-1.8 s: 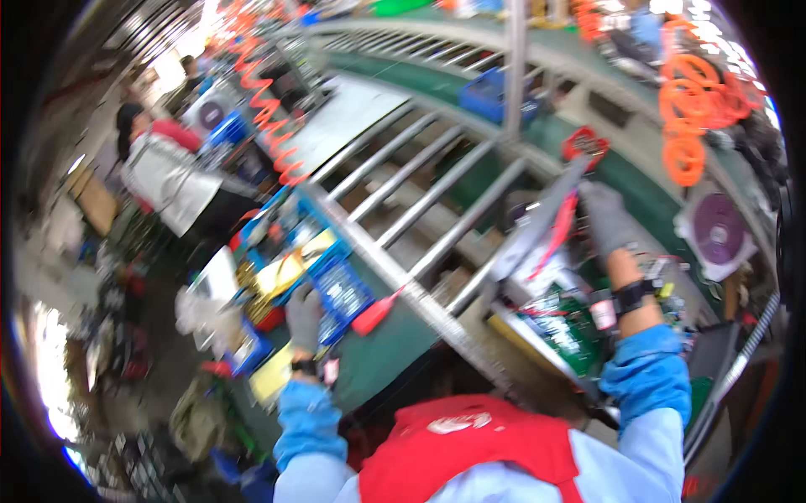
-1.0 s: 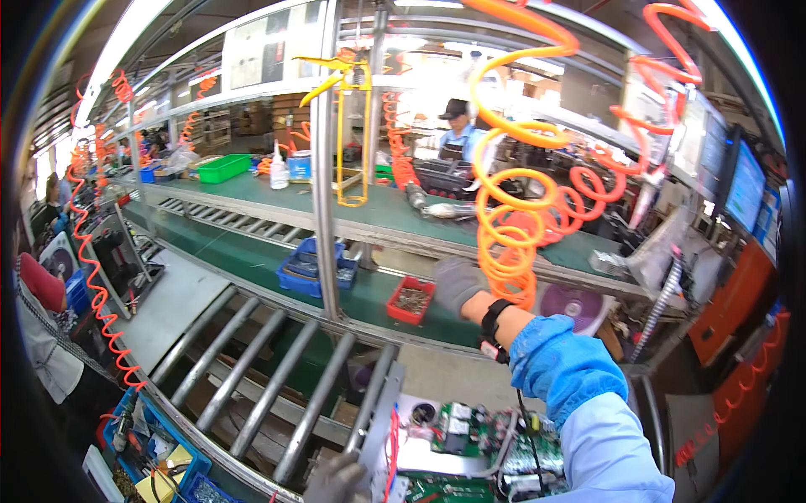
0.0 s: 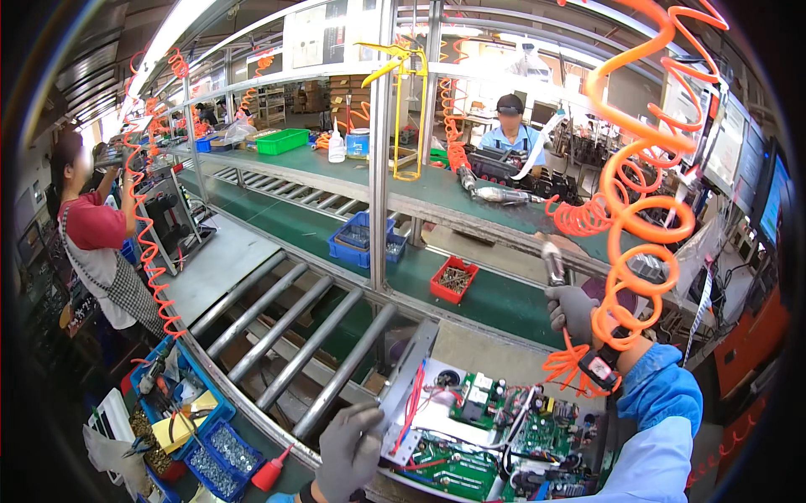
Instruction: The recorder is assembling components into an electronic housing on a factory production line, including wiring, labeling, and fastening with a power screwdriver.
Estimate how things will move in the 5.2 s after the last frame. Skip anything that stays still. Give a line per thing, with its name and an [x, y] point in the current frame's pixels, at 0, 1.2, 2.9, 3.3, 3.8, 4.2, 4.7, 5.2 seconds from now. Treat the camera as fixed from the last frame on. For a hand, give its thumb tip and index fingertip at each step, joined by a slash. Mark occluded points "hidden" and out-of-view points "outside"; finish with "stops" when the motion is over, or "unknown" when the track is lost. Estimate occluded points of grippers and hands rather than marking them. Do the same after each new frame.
silver pneumatic screwdriver: [555, 277] [511, 369] [488, 375] [482, 377] [482, 384] [479, 385] [478, 386] [562, 291]
left hand: [376, 435]/[375, 415] [422, 373]/[383, 358] [413, 371]/[398, 360] [418, 369]/[390, 348] [400, 378]/[388, 360] [398, 375]/[385, 352] [400, 378]/[385, 350] [409, 440]/[372, 387]
right hand: [548, 291]/[554, 297] [529, 404]/[510, 348] [510, 402]/[492, 356] [509, 404]/[488, 356] [510, 408]/[488, 363] [506, 410]/[485, 363] [504, 411]/[483, 365] [568, 323]/[570, 290]

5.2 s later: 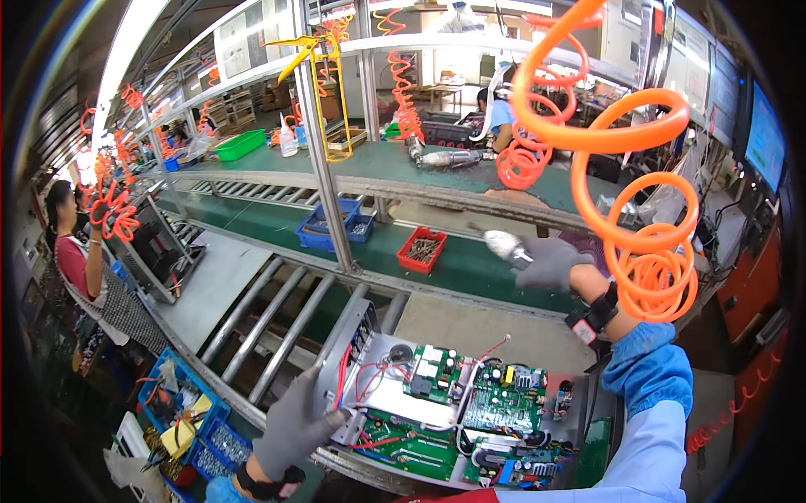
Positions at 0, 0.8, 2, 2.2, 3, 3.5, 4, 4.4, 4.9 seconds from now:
red glue squeeze bottle: hidden [232, 452] [380, 455] [420, 427] [415, 391] [411, 394] [410, 400] [413, 408] [409, 409]
left hand: [348, 418]/[313, 368] [338, 429]/[309, 404] [365, 469]/[392, 450] [417, 426]/[439, 425] [399, 382]/[421, 381] [395, 385]/[419, 382] [394, 391]/[417, 387] [398, 401]/[422, 397] [397, 404]/[422, 400]
right hand: [521, 284]/[523, 247] [516, 219]/[512, 205] [415, 449]/[424, 445] [424, 410]/[450, 433] [407, 364]/[414, 384] [405, 368]/[414, 387] [402, 373]/[412, 390] [404, 384]/[419, 401] [400, 386]/[414, 402]

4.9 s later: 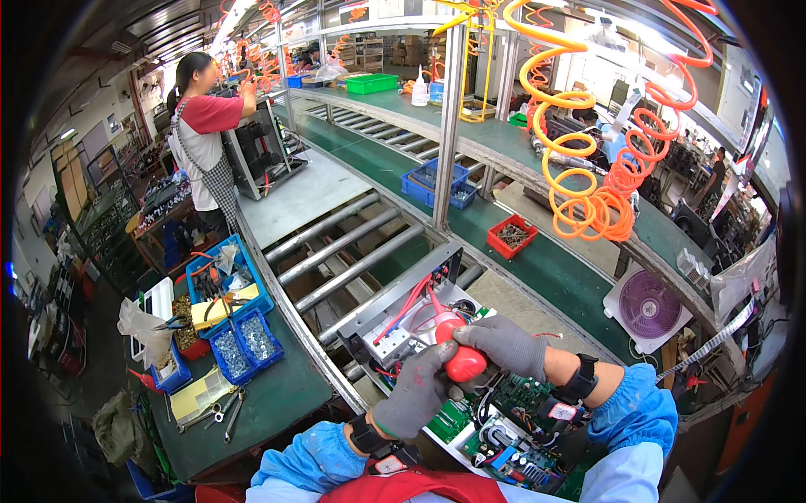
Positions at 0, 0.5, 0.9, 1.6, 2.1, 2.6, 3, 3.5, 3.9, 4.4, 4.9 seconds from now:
red glue squeeze bottle: [458, 351] [322, 372] [299, 371] [285, 369] stops
left hand: [447, 344]/[469, 352] [326, 391]/[336, 368] [301, 384]/[289, 372] [402, 346]/[391, 311] [400, 341]/[392, 306] [406, 342]/[396, 306] [407, 342]/[395, 306] [408, 341]/[395, 305] [402, 341]/[395, 305] [408, 341]/[398, 302] [425, 330]/[401, 300]
right hand: [458, 329]/[459, 352] [473, 356]/[475, 367] [471, 287]/[467, 298] [660, 231]/[647, 237] [657, 250]/[659, 252] [606, 231]/[606, 232] [646, 236]/[643, 239] [649, 261]/[652, 263] [639, 269]/[635, 270] [653, 238]/[644, 241] [563, 239]/[557, 252]

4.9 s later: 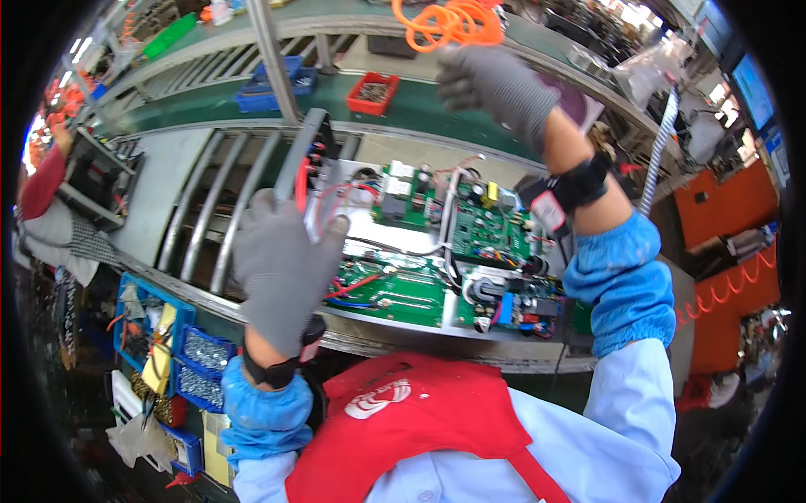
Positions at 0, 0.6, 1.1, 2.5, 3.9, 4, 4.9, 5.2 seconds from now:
open gray metal electronic housing with circuit boards: [441, 251] [407, 253] [413, 248] [419, 252] [424, 257] [422, 261] [450, 245] [475, 218]
left hand: [334, 226]/[289, 211] [356, 193]/[304, 180] [360, 208]/[314, 182] [356, 202]/[314, 177] [357, 207]/[330, 188] [357, 212]/[332, 193] [325, 126]/[339, 123] [327, 203]/[321, 201]
right hand: [441, 52]/[438, 70] [296, 150]/[316, 125] [319, 158]/[322, 134] [326, 145]/[326, 122] [316, 153]/[328, 132] [314, 153]/[326, 131] [631, 323]/[631, 302] [618, 176]/[614, 165]

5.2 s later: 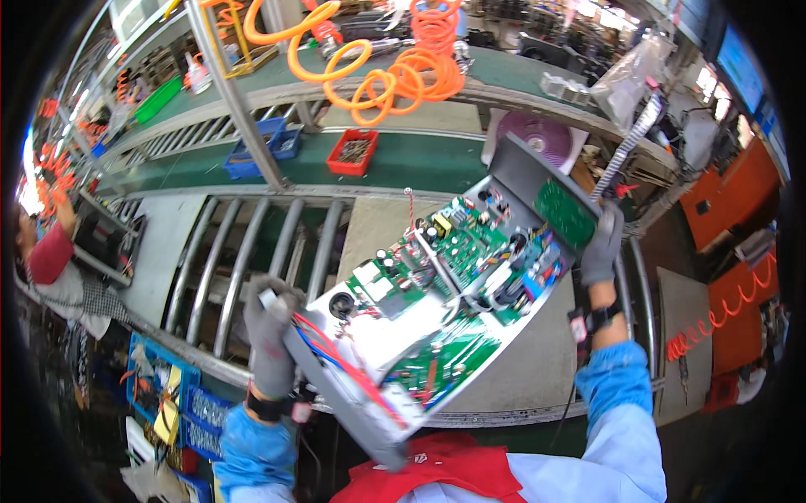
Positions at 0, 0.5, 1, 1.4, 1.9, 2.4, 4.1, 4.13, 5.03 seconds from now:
open gray metal electronic housing with circuit boards: [441, 296] [480, 306] [464, 324] stops
metal tweezers: hidden hidden hidden [267, 499] [247, 501] hidden [229, 484] [235, 485] [544, 448]
gray printed sticker label: hidden hidden hidden [216, 500] [216, 500] [216, 500] outside outside [505, 470]
left hand: [285, 302]/[285, 295] [424, 437]/[400, 413] [257, 497]/[251, 495] outside outside [243, 491]/[234, 482] [226, 500]/[224, 489] outside/[228, 493] [481, 466]/[479, 459]
right hand: [606, 214]/[601, 202] [546, 277]/[545, 265] [424, 449]/[422, 447] [271, 501]/[274, 497] outside [238, 481]/[243, 477] [234, 498]/[244, 495] [240, 500]/[250, 496] [522, 461]/[524, 454]

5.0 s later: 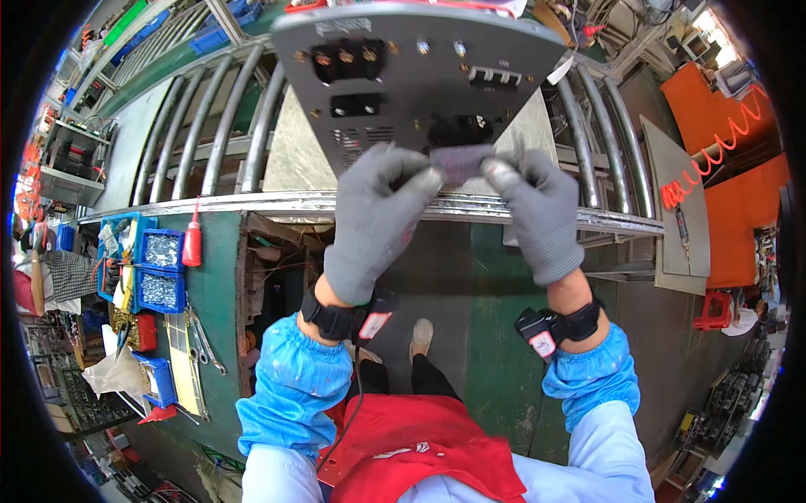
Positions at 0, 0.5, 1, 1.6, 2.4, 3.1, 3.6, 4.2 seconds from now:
metal tweezers: [519, 151] [534, 110] [535, 114] [537, 115] [530, 143] [590, 120] [616, 110] [618, 112]
gray printed sticker label: [461, 163] [480, 108] [479, 102] [481, 99] [475, 109] hidden hidden hidden
long white strip of barcode labels: outside outside outside outside outside outside outside [626, 4]
left hand: [427, 179]/[425, 172] [460, 113]/[452, 115] [459, 113]/[448, 103] [456, 115]/[441, 103] [511, 133]/[531, 138] [545, 53]/[530, 38] [594, 91]/[590, 89] [618, 103]/[613, 99]
right hand: [490, 170]/[493, 172] [499, 119]/[504, 118] [499, 118]/[507, 106] [502, 123]/[509, 114] [519, 160]/[505, 141] [612, 206]/[603, 205] [627, 121]/[614, 116] [628, 122]/[616, 118]

